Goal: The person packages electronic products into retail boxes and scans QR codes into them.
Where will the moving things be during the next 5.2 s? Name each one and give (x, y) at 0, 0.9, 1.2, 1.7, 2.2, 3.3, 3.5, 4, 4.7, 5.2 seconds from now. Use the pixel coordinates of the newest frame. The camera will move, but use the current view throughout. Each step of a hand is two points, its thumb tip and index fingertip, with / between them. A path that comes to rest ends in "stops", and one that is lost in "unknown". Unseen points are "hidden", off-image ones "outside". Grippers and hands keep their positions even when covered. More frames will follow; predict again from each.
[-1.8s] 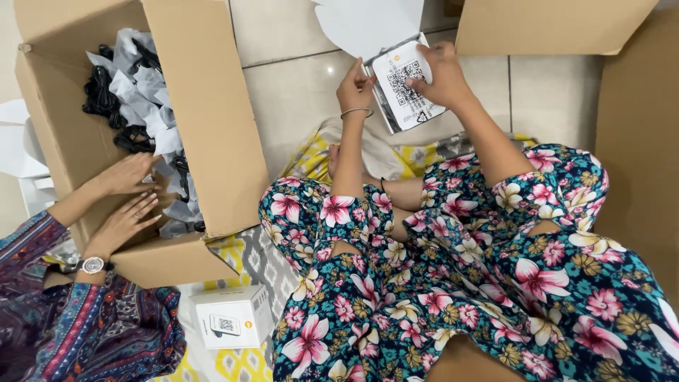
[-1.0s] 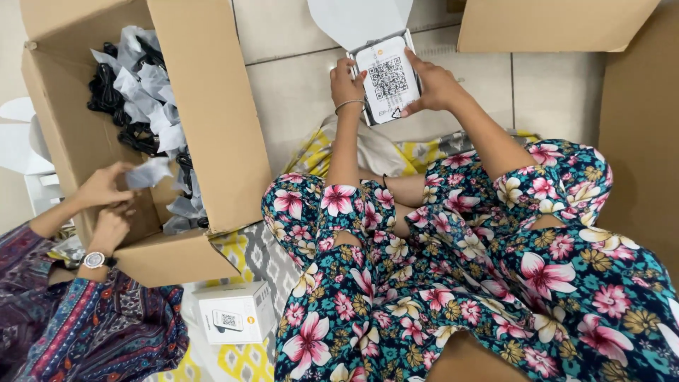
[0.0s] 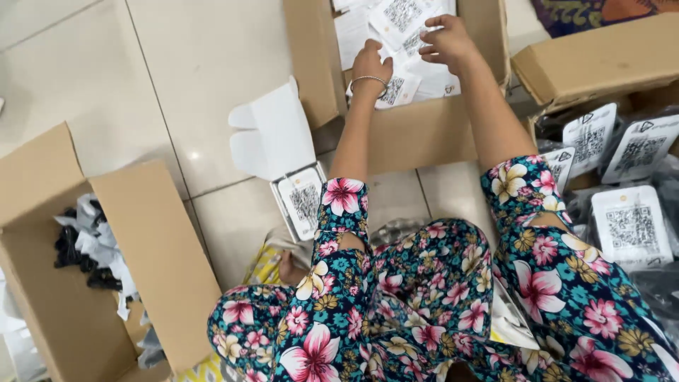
white QR code card: (401, 16) (402, 37) (343, 132) (333, 201) (338, 205) (322, 190) (322, 190) hidden hidden hidden
left hand: (389, 57)/(377, 44) (386, 54)/(375, 57) (328, 147)/(325, 154) (326, 207)/(320, 214) (326, 207)/(317, 214) (300, 173)/(293, 157) (299, 173)/(295, 161) (309, 207)/(309, 182) (312, 174)/(301, 171) (296, 178)/(291, 168)
right hand: (419, 32)/(423, 22) (417, 38)/(418, 27) (361, 133)/(373, 105) (349, 199)/(350, 182) (354, 203)/(355, 182) (340, 173)/(329, 145) (337, 174)/(327, 148) (359, 201)/(338, 175) (335, 164)/(346, 168) (346, 170)/(336, 148)

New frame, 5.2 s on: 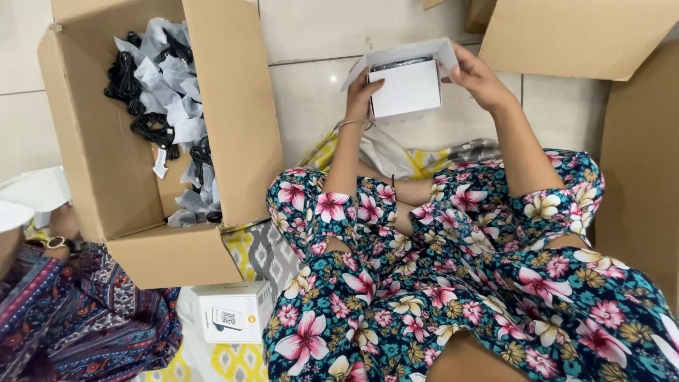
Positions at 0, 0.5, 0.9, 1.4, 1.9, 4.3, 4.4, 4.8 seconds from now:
white retail box: (405, 85) (405, 84) (407, 83) (407, 84) (407, 82) (653, 171) (655, 227) (528, 270)
left hand: (376, 76)/(370, 64) (368, 68)/(367, 61) (371, 70)/(371, 69) (373, 77)/(373, 59) (384, 92)/(368, 55) (623, 87)/(609, 87) (652, 137)/(649, 122) (508, 223)/(519, 181)
right hand: (450, 75)/(443, 44) (433, 59)/(434, 36) (434, 68)/(440, 41) (431, 93)/(440, 58) (432, 89)/(435, 73) unknown

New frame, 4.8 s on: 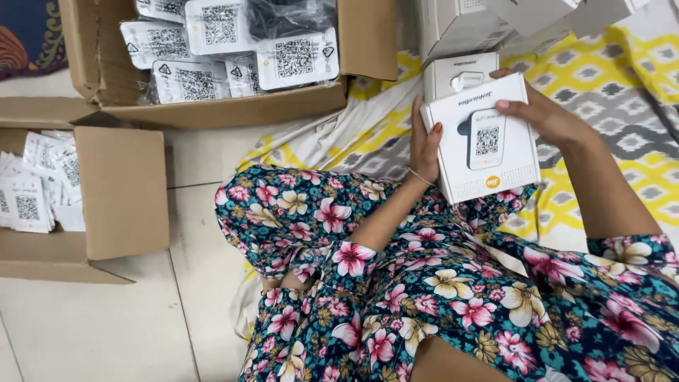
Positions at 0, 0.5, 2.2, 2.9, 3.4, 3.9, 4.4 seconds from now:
white retail box: (483, 138) (492, 108) (523, 113) (523, 113) (505, 99) (515, 105) (509, 86)
white retail box: hidden (645, 4) hidden outside outside stops
left hand: (441, 126)/(421, 96) (465, 98)/(436, 80) (546, 23)/outside (527, 48)/outside (467, 117)/(428, 95) (484, 117)/(454, 106) (477, 97)/(455, 90)
right hand: (496, 105)/(492, 79) (511, 73)/(506, 74) unknown

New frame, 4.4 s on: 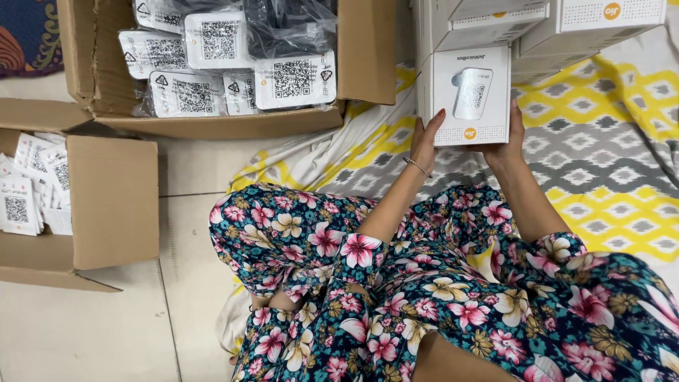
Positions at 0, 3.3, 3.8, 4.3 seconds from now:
white retail box: (469, 97) (445, 89) stops
left hand: (443, 115)/(428, 111) (413, 118)/(406, 127) (416, 107)/(408, 119) (453, 92)/(454, 88)

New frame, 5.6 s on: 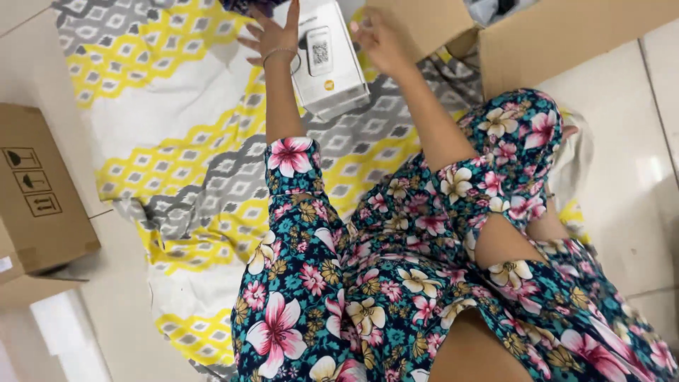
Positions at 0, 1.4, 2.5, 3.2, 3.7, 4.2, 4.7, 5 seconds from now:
white retail box: (324, 58) outside outside outside outside outside outside outside
left hand: (304, 15)/(263, 11) outside outside unknown
right hand: (354, 27)/(364, 13) outside outside unknown

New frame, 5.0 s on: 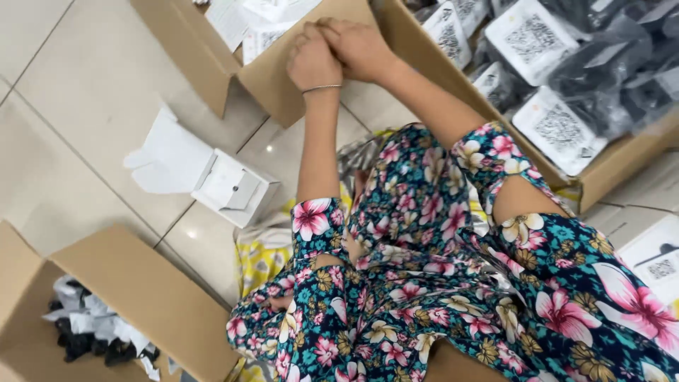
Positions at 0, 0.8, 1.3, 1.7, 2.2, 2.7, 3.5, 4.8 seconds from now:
plastic-wrapped QR device: hidden (463, 28) outside (380, 97) (372, 118) (354, 137) (315, 162) (300, 180)
left hand: (320, 42)/(309, 33) outside outside (347, 88)/(341, 93) (345, 112)/(327, 116) (344, 149)/(347, 147) (288, 161)/(291, 156) (275, 171)/(273, 169)
right hand: (328, 61)/(315, 32) (454, 23)/outside outside (324, 78)/(317, 72) (396, 123)/(383, 91) (354, 140)/(361, 132) (308, 141)/(331, 141) (298, 157)/(298, 152)

